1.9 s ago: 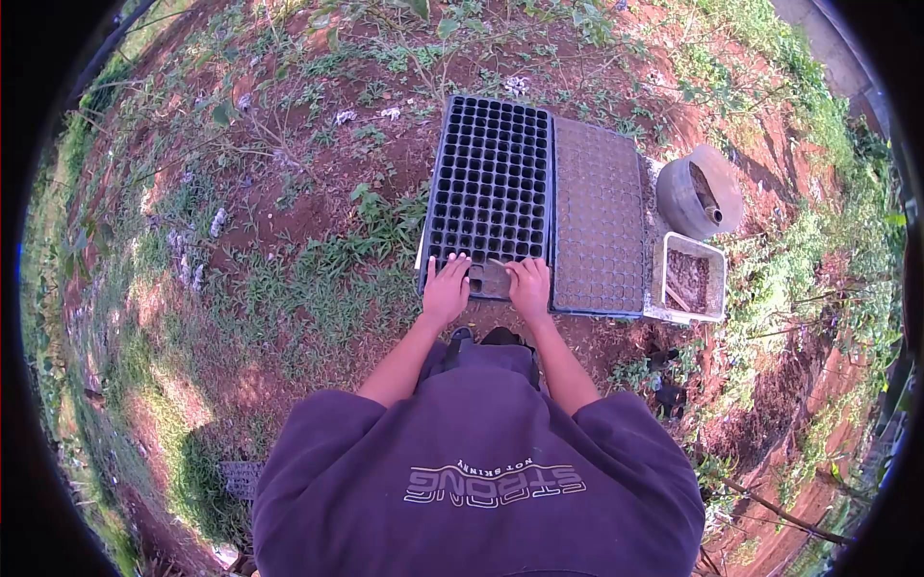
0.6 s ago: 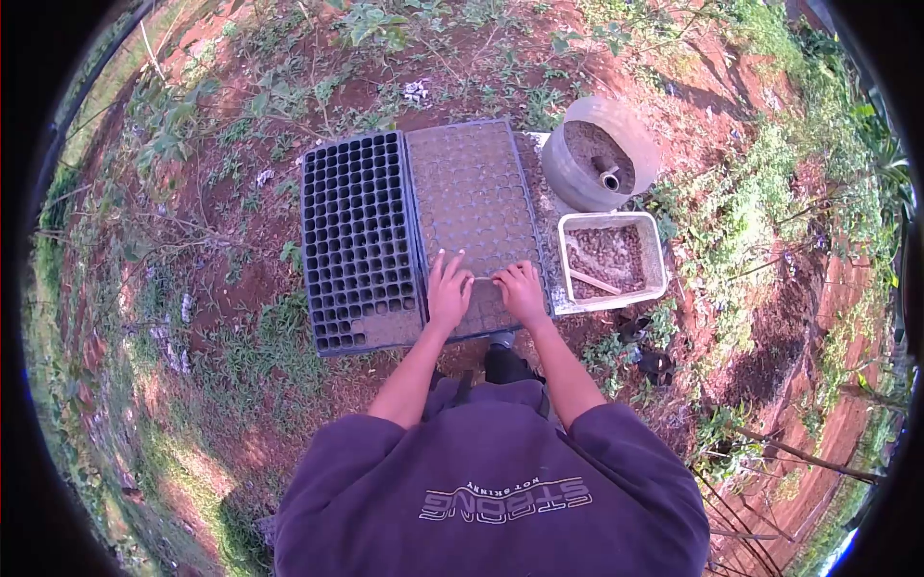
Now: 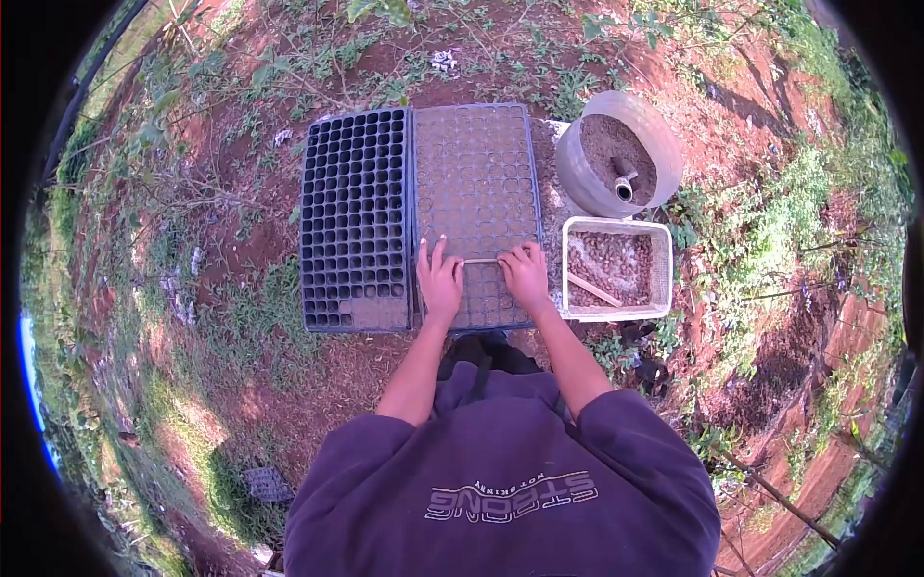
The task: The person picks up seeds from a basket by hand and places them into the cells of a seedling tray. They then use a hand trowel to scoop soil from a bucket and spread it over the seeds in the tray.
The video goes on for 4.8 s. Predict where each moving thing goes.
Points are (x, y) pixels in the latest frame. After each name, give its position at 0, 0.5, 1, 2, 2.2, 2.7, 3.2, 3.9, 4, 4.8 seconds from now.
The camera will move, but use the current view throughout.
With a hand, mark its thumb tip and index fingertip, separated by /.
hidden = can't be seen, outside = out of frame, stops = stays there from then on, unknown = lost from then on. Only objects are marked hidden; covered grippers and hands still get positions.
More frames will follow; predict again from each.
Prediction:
metal hand trowel: (622, 179) (622, 179) (622, 179) (653, 170) (643, 173) (634, 175) (643, 176) (634, 160) (631, 179) (641, 183)
left hand: (460, 266)/(457, 263) (456, 258)/(455, 248) (489, 251)/(490, 247) (595, 161)/(587, 143) (603, 140)/(586, 113) (596, 141)/(575, 107) stops
right hand: (502, 263)/(501, 259) (500, 262)/(502, 250) (555, 261)/(563, 246) (661, 181)/(674, 169) (656, 185)/(668, 171) (653, 171)/(662, 168) (665, 183)/(669, 179) (652, 170)/(653, 163) (649, 179)/(655, 177) (666, 187)/(666, 185)

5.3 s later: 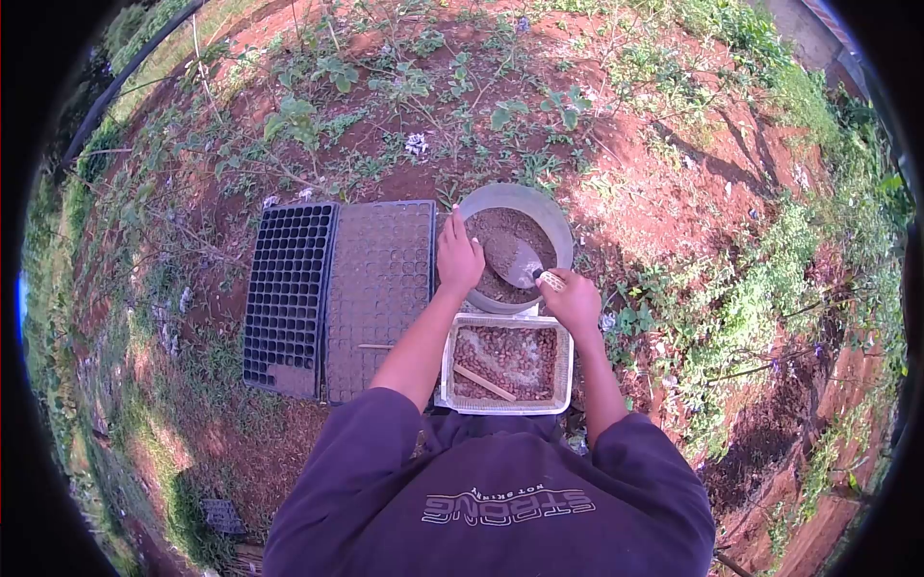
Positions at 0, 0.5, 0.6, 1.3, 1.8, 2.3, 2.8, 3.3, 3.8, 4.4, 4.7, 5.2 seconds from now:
metal hand trowel: (525, 268) (526, 275) (525, 274) (479, 292) (329, 386) (292, 395) (279, 366) (272, 374) (281, 390) (283, 394) (277, 391) (273, 387)
left hand: (474, 242)/(452, 207) (473, 242)/(453, 207) (472, 242)/(452, 207) (379, 321)/(366, 304) (277, 424)/(279, 417) (262, 427)/(262, 421) (266, 383)/(263, 372) (270, 388)/(264, 366) stops
right hand: (540, 282)/(554, 273) (540, 288)/(552, 279) (541, 291)/(552, 281) (503, 314)/(514, 299) (352, 398)/(357, 383) (310, 403)/(318, 390) (290, 374)/(299, 363) (282, 387)/(293, 376) (290, 404)/(301, 395) (292, 409)/(302, 396) (285, 404)/(294, 391) (278, 395)/(287, 380)

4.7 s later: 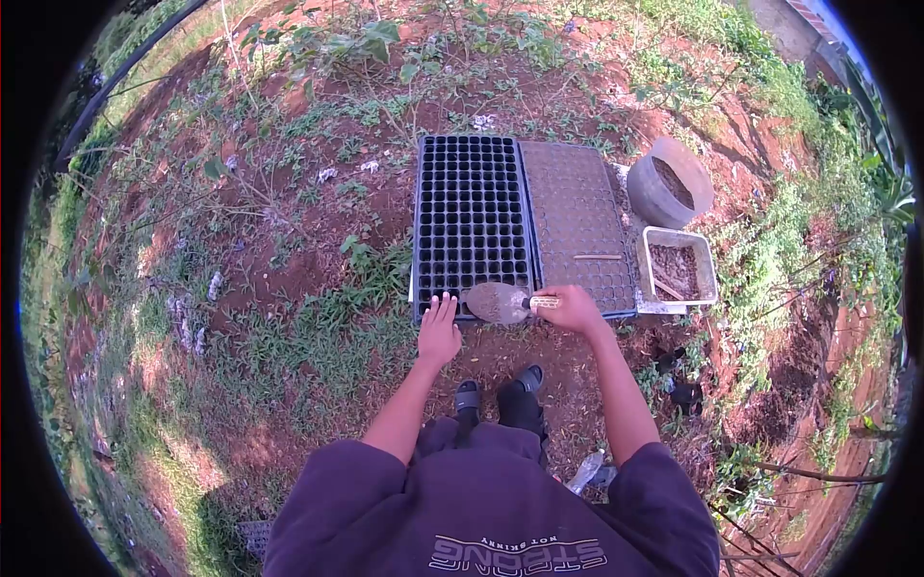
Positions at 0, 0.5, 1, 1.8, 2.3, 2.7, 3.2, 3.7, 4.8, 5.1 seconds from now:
metal hand trowel: (514, 303) (513, 296) (511, 292) (510, 295) (507, 297) (499, 306) (517, 314) (505, 310) (528, 308) (577, 306)
right hand: (537, 311)/(539, 297) (533, 299)/(534, 285) (534, 297)/(533, 282) (533, 302)/(531, 286) (525, 320)/(530, 303) (518, 327)/(522, 309) (537, 333)/(542, 317) (518, 336)/(525, 322) (551, 329)/(557, 320) (601, 332)/(604, 324)

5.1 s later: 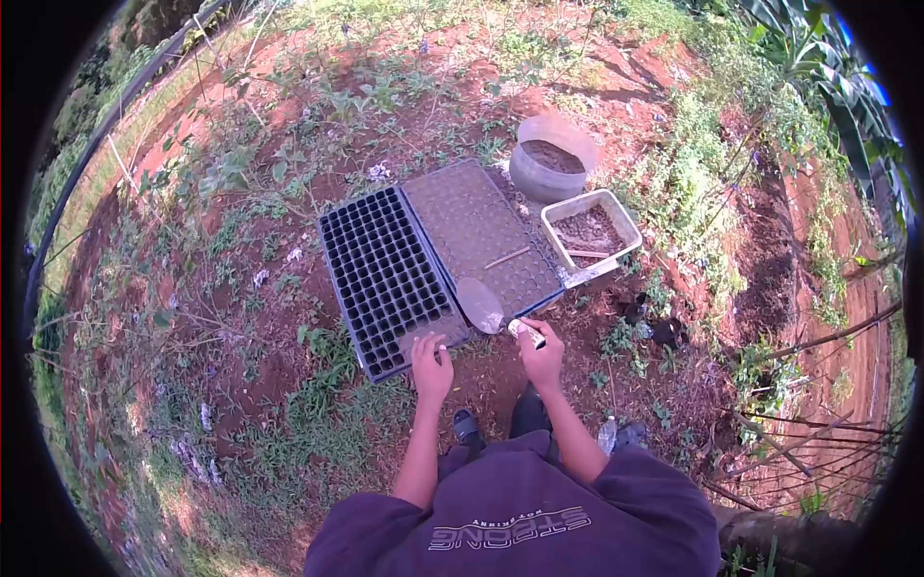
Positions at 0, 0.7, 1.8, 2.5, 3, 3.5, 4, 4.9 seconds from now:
metal hand trowel: (491, 316) (595, 235) (576, 157) (578, 143) (577, 148) stops
left hand: (441, 348)/(440, 338) (536, 259)/(536, 253) (521, 184)/(518, 177) (536, 163)/(515, 142) (532, 167)/(512, 144) (530, 170)/(511, 146) unknown
right hand: (523, 329)/(524, 320) (618, 249)/(618, 242) (594, 171)/(597, 167) (584, 149)/(586, 144) (584, 150)/(584, 147) (581, 145)/(582, 148) (595, 150)/(593, 149) (592, 151)/(589, 149)

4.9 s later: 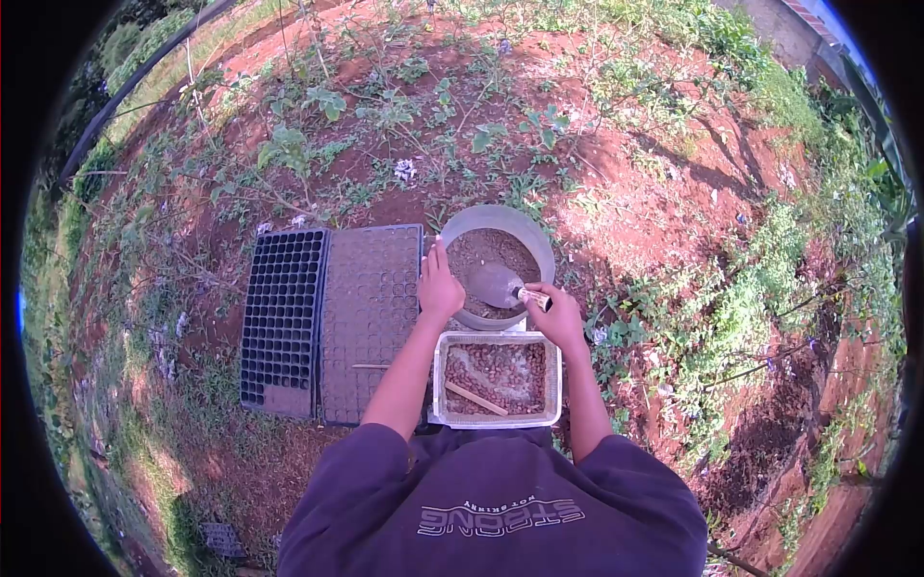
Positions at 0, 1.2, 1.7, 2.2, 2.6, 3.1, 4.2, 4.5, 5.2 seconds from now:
metal hand trowel: (508, 288) (504, 294) (512, 285) (502, 280) (514, 278) (515, 289) (512, 293) (500, 299) (324, 387)
left hand: (450, 279)/(436, 238) (450, 281)/(435, 238) (450, 281)/(435, 237) (450, 283)/(435, 237) (450, 283)/(435, 238) (453, 282)/(437, 236) (452, 279)/(434, 241) (427, 294)/(410, 275) (285, 420)/(286, 415)
right hand: (529, 295)/(533, 287) (520, 289)/(529, 289) (525, 302)/(532, 287) (513, 294)/(520, 282) (527, 294)/(535, 281) (523, 294)/(534, 287) (530, 308)/(540, 300) (521, 314)/(529, 303) (348, 395)/(353, 380)

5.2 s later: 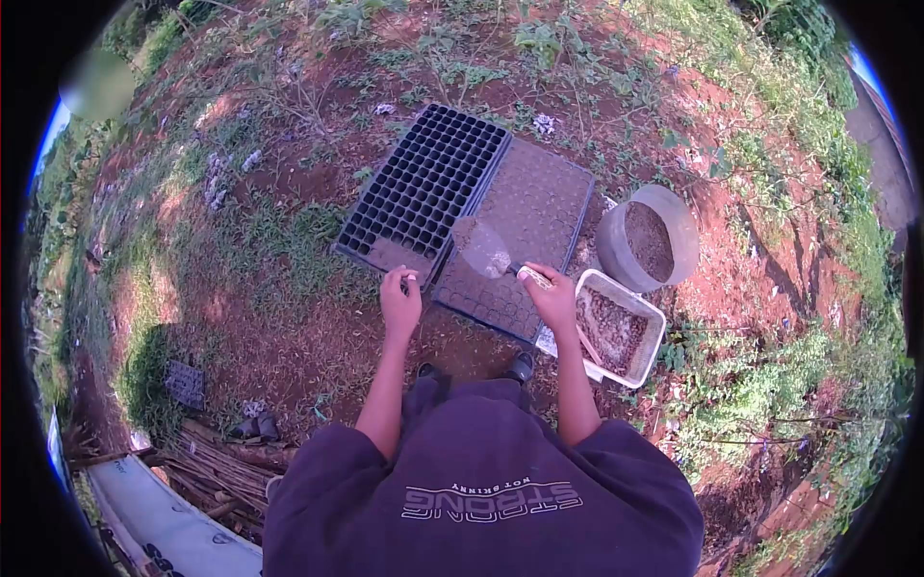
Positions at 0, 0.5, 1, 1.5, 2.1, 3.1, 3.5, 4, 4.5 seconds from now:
metal hand trowel: (495, 260) (419, 267) (409, 252) (398, 252) (394, 261) (380, 261) (390, 270) (377, 268) (379, 267)
left hand: (411, 277)/(412, 273) (367, 290)/(366, 282) (365, 276)/(360, 253) (353, 280)/(362, 251) (350, 280)/(365, 253) (349, 271)/(359, 247) unknown
right hand: (523, 276)/(528, 266) (437, 281)/(446, 271) (426, 266)/(432, 253) (413, 268)/(422, 256) (401, 281)/(413, 268) (378, 286)/(393, 279) (385, 293)/(400, 287) (373, 290)/(388, 283) (377, 292)/(390, 283)

